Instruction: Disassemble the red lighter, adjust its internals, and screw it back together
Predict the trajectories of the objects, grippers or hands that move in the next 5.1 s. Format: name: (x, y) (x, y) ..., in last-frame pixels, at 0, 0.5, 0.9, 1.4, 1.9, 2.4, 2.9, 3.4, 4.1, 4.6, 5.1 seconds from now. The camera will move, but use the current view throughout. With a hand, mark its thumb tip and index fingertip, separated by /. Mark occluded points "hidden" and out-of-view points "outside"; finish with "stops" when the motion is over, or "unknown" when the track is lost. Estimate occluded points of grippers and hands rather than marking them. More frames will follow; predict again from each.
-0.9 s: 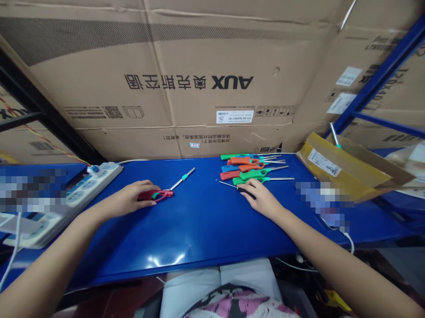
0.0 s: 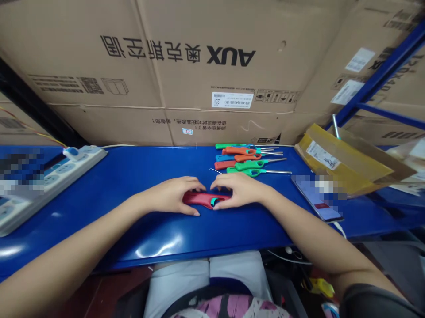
red lighter casing half: (203, 199) (204, 193) (203, 190) (203, 188) (204, 187) (203, 186) (208, 201) (213, 218) stops
red lighter casing half: (207, 206) (207, 199) (204, 202) (204, 202) (204, 202) (204, 202) (204, 202) (204, 202) (204, 202) (207, 194) (206, 193)
metal lighter nozzle with wires: hidden hidden hidden hidden (249, 213) (252, 215) (255, 209) (253, 208) (255, 214) stops
teal lighter trigger: (214, 201) (218, 195) (219, 190) (219, 191) (219, 183) (221, 186) (222, 188) (224, 190) (222, 206) stops
left hand: (201, 216)/(208, 194) (201, 202)/(205, 190) (201, 188)/(205, 185) (198, 184)/(203, 184) (198, 184)/(202, 183) (199, 184)/(202, 184) (195, 198)/(205, 192) (203, 205)/(208, 197) (204, 192)/(205, 192) (199, 195)/(200, 196) (199, 198)/(209, 195)
right hand: (216, 209)/(213, 192) (219, 204)/(216, 195) (220, 186)/(216, 186) (217, 186)/(217, 184) (216, 186)/(216, 185) (216, 187)/(215, 187) (221, 187)/(214, 187) (222, 185)/(215, 187) (216, 192)/(220, 193) (223, 191)/(226, 193) (227, 191)/(229, 191)

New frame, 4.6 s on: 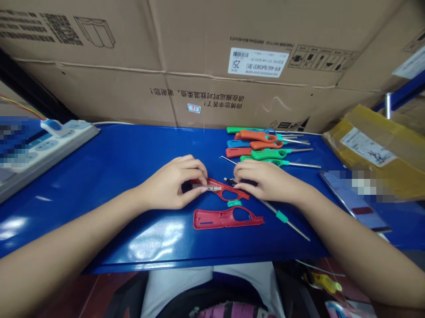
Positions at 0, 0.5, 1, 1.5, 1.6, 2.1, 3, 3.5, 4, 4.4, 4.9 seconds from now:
red lighter casing half: (224, 218) (224, 218) (224, 218) (224, 218) (224, 218) (222, 216) (219, 205) (225, 206) (220, 207) stops
red lighter casing half: (218, 187) (216, 186) (219, 174) stops
metal lighter nozzle with wires: (283, 217) (280, 218) (263, 206) (247, 194) (247, 192) (275, 198) (274, 204) (272, 207) (272, 207) (269, 207) (267, 209)
teal lighter trigger: (234, 203) (234, 203) (234, 203) (231, 199) (231, 194) (234, 190) stops
clear lighter gas tank: (210, 188) (211, 199) (211, 199) (209, 192) (207, 191) (215, 190) (219, 191) stops
left hand: (207, 188)/(208, 189) (207, 192)/(219, 188) (206, 191)/(219, 184) (201, 195)/(212, 192) (203, 198)/(211, 190) (213, 225)/(217, 213) (211, 214)/(216, 198) (218, 206)/(220, 203) (218, 204)/(222, 201) (216, 200)/(226, 201) (216, 204)/(225, 204)
right hand: (237, 185)/(240, 187) (242, 184)/(244, 185) (241, 179)/(241, 180) (236, 201)/(237, 204) (233, 198)/(236, 198) (269, 199)/(270, 197) (267, 207)/(264, 203) (263, 208)/(260, 205) (264, 209)/(261, 204) (264, 209)/(255, 203) (263, 213)/(250, 205)

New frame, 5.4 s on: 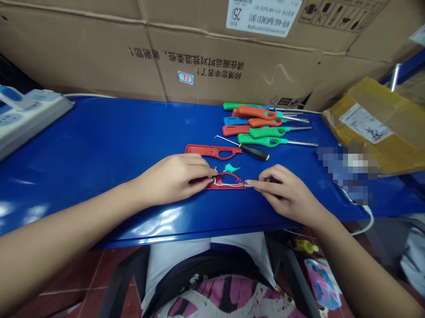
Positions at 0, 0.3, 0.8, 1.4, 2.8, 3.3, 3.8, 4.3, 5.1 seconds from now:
left hand: (212, 181)/(221, 177) (212, 182)/(219, 178) (216, 179)/(222, 176) (217, 177)/(222, 174) (213, 184)/(222, 183) (215, 184)/(222, 182) (214, 184)/(220, 181) (214, 181)/(216, 185) (213, 181)/(217, 181)
right hand: (262, 188)/(246, 185) (261, 188)/(247, 186) (261, 188)/(247, 183) (239, 196)/(234, 192) (233, 196)/(230, 195) (256, 186)/(252, 187) (256, 187)/(253, 190) (255, 187)/(252, 189) (239, 168)/(238, 172)

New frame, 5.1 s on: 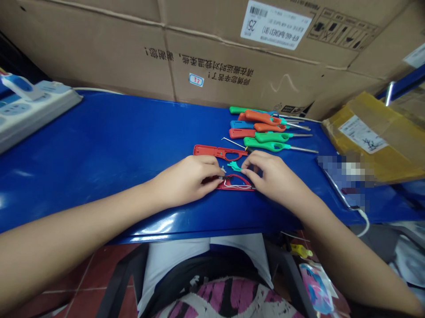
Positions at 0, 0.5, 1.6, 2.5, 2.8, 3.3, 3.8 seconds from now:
teal lighter trigger: (235, 166) (239, 180) stops
right hand: (245, 170)/(244, 173) (252, 186)/(246, 187) (252, 187)/(246, 189) (244, 189)/(244, 190) (248, 186)/(246, 189) stops

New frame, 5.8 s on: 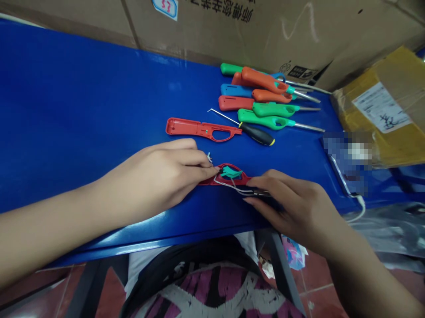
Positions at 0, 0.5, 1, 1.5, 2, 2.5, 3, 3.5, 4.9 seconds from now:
metal lighter nozzle with wires: (264, 193) (264, 189) (267, 189) (273, 187) (273, 187) (272, 188) (271, 189) (271, 191) (272, 181)
left hand: (208, 178)/(224, 176) (207, 178)/(223, 177) (206, 178)/(221, 176) (207, 178)/(220, 175) (212, 176)/(214, 178) (212, 174)/(214, 181) (211, 175)/(214, 178) (207, 178)/(224, 174) (208, 176)/(223, 177)
right hand: (252, 200)/(248, 190) (257, 194)/(247, 197) (262, 202)/(245, 205) (251, 179)/(241, 168) (239, 175)/(235, 180) (237, 176)/(235, 179) (245, 179)/(233, 182) (254, 194)/(252, 180) (258, 181)/(251, 178)

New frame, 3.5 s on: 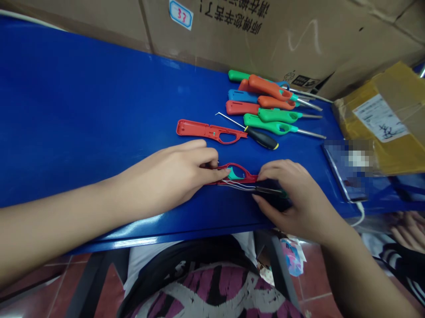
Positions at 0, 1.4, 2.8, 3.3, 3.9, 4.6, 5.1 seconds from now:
red lighter casing half: (219, 179) (220, 179) (219, 179) (217, 178) (211, 175) stops
metal lighter nozzle with wires: (274, 192) (276, 183) (272, 188) (271, 186) (272, 183) stops
left hand: (214, 178)/(229, 175) (215, 176)/(228, 177) (214, 175)/(229, 177) (215, 175)/(221, 176) (221, 176)/(220, 181) (223, 175)/(222, 178) (224, 178)/(220, 179)
right hand: (258, 195)/(256, 181) (261, 182)/(256, 180) (248, 182)/(244, 186) (249, 180)/(243, 181) (248, 178)/(243, 181) (249, 180)/(244, 184) (251, 178)/(240, 175)

